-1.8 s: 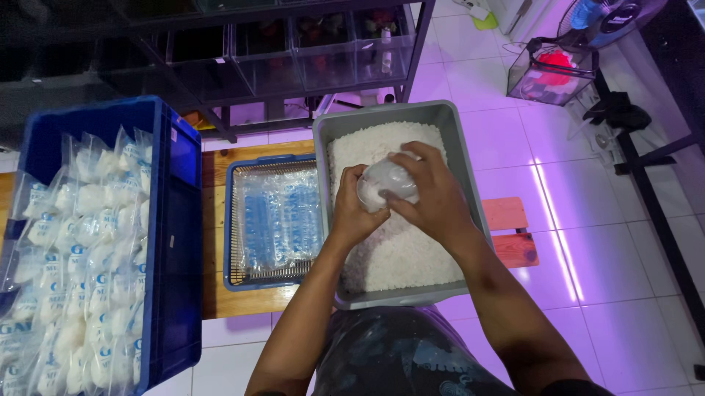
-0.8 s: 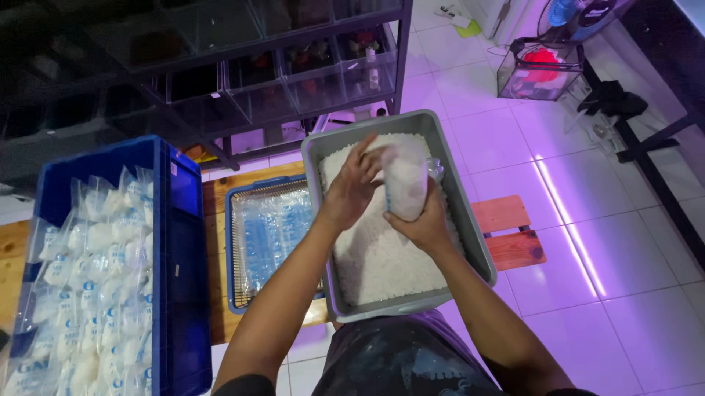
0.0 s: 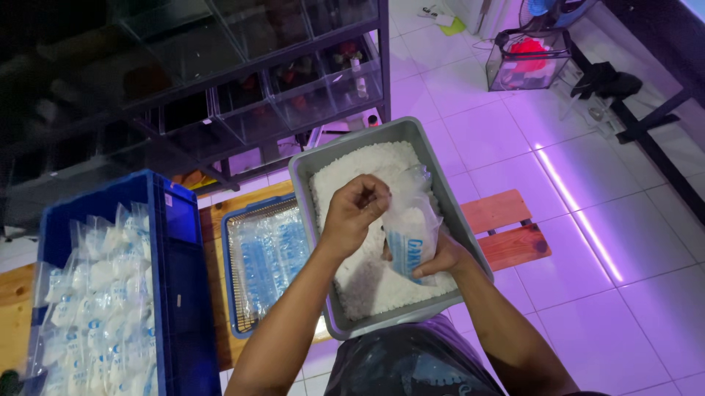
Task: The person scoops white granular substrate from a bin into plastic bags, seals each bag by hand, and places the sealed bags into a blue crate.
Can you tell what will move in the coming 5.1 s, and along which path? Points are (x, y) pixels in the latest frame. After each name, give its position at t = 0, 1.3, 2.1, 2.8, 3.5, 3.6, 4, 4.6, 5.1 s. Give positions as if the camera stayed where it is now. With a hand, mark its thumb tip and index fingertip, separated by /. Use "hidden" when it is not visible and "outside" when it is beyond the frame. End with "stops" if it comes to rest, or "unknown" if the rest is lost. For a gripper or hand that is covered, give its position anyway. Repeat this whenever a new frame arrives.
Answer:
clear plastic bag with blue print: (410, 229) (389, 231) (398, 235) (393, 235) (348, 266) (340, 271) (306, 295) (165, 360) (91, 375)
left hand: (390, 198)/(386, 195) (358, 212)/(352, 218) (387, 227)/(379, 221) (391, 222)/(383, 227) (339, 257)/(336, 259) (334, 264)/(327, 267) (291, 297)/(285, 304) (149, 368)/(148, 365) (75, 378)/(68, 375)
right hand: (407, 281)/(389, 248) (416, 204)/(417, 205) (414, 212)/(418, 210) (402, 224)/(408, 210) (354, 244)/(357, 248) (343, 249)/(349, 250) (304, 269)/(311, 272) (171, 332)/(184, 328) (96, 342)/(112, 339)

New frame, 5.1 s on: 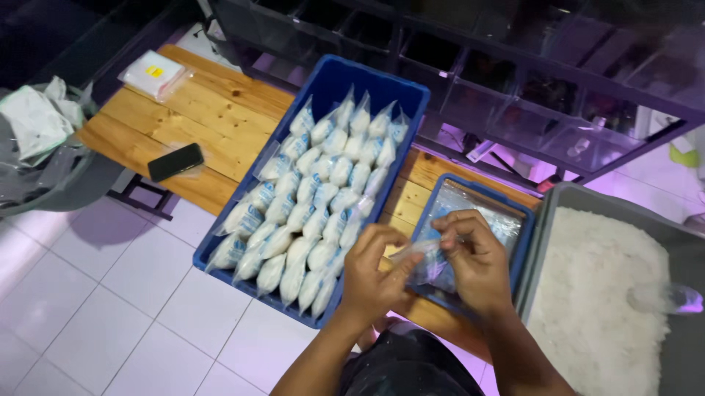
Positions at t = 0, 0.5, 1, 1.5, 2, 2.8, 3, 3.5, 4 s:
clear plastic bag with blue print: (426, 260) (378, 161) (364, 94) (339, 39) (328, 66) (330, 100) stops
left hand: (422, 255)/(408, 244) (375, 154)/(383, 146) (351, 89)/(362, 85) (329, 36)/(335, 32) (320, 65)/(325, 59) (337, 100)/(330, 92) (349, 101)/(342, 91) (392, 168)/(390, 151) (423, 229)/(422, 212)
right hand: (444, 236)/(444, 241) (396, 142)/(397, 146) (373, 87)/(373, 75) (357, 28)/(347, 27) (339, 46)/(324, 57) (328, 65)/(326, 62) (357, 73)/(352, 67) (405, 168)/(400, 153) (433, 232)/(427, 214)

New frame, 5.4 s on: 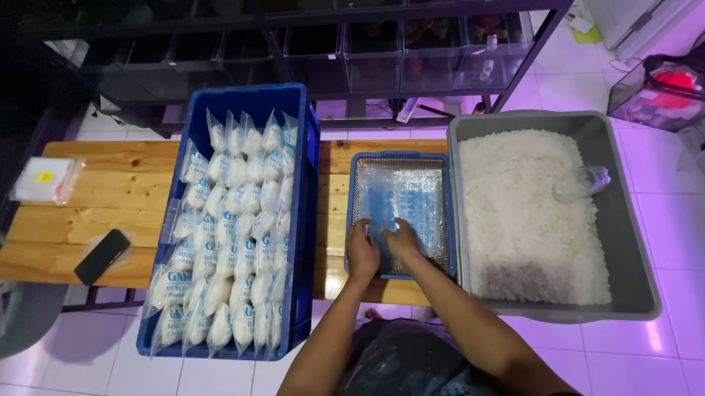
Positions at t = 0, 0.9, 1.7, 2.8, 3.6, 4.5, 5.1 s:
clear plastic bag with blue print: (380, 209) (422, 202) (591, 216) (572, 234) (559, 247) (558, 257) (535, 244)
left hand: (371, 239)/(370, 222) (462, 231)/(409, 172) (597, 244)/(627, 185) (573, 256)/(592, 203) (575, 275)/(582, 228) (569, 270)/(557, 219) (566, 256)/(532, 213)
right hand: (380, 230)/(394, 219) (427, 228)/(434, 220) (608, 221)/(592, 216) (598, 230)/(593, 223) (569, 252)/(558, 243) (564, 268)/(558, 241) (583, 193)/(607, 169)

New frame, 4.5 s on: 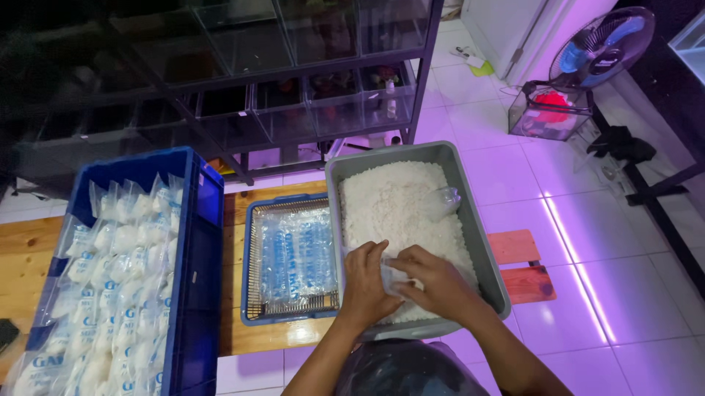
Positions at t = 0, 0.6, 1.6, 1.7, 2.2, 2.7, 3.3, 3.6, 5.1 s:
clear plastic scoop cup: (442, 202) (440, 202) (410, 215) (410, 223) (431, 224) (442, 212) (417, 218) (445, 206) (432, 229)
clear plastic bag with blue print: (391, 277) (365, 269) (361, 269) (362, 267) (381, 248) (407, 229) (390, 233) (367, 242) (409, 245)
left hand: (407, 287)/(385, 243) (394, 276)/(360, 241) (391, 277)/(355, 242) (393, 276)/(358, 241) (407, 256)/(375, 220) (428, 244)/(400, 206) (406, 246)/(381, 215) (391, 250)/(359, 223) (429, 260)/(397, 225)
right hand: (396, 287)/(386, 263) (434, 214)/(451, 189) (408, 227)/(407, 203) (409, 236)/(408, 212) (433, 223)/(441, 209) (438, 220)/(456, 191) (413, 236)/(423, 204) (441, 218)/(453, 192) (427, 244)/(438, 209)

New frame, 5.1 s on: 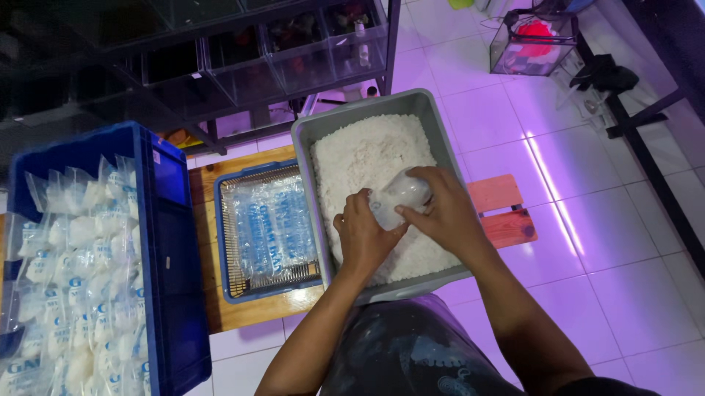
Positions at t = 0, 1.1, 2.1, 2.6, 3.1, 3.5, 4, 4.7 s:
clear plastic scoop cup: (405, 192) (408, 128) (409, 182) (390, 210) (415, 146) (396, 151) (389, 190) (404, 195)
clear plastic bag with blue print: (382, 211) (346, 253) (373, 226) (372, 229) (369, 239) (373, 260) (355, 257) (380, 225)
left hand: (404, 225)/(368, 191) (369, 260)/(330, 231) (397, 235)/(362, 206) (392, 238)/(361, 208) (394, 245)/(351, 213) (392, 278)/(357, 237) (376, 260)/(338, 240) (397, 231)/(363, 207)
right hand: (399, 210)/(409, 171) (402, 140)/(416, 114) (412, 189)/(420, 161) (392, 232)/(387, 206) (407, 160)/(428, 129) (394, 163)/(400, 138) (388, 203)/(391, 178) (402, 213)/(408, 174)

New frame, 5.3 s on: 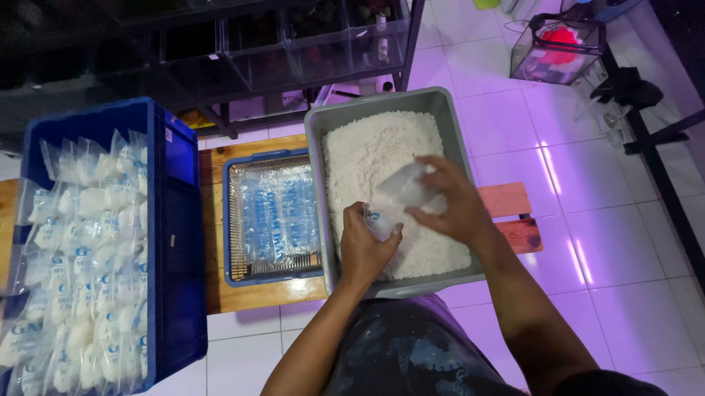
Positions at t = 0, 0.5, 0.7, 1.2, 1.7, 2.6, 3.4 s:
clear plastic scoop cup: (408, 187) (416, 167) (402, 190) (418, 183) (394, 202) (396, 128) (401, 179)
clear plastic bag with blue print: (380, 222) (366, 232) (365, 235) (376, 226) (376, 222) (366, 236) (371, 228)
left hand: (398, 230)/(365, 206) (386, 238)/(349, 216) (385, 239)/(347, 218) (396, 233)/(360, 208) (393, 229)/(364, 203) (387, 239)/(350, 218) (394, 232)/(357, 212)
right hand: (409, 207)/(419, 180) (412, 181)/(418, 155) (398, 207)/(400, 179) (421, 187)/(429, 163) (394, 220)/(390, 191) (393, 142)/(402, 116) (402, 183)/(408, 167)

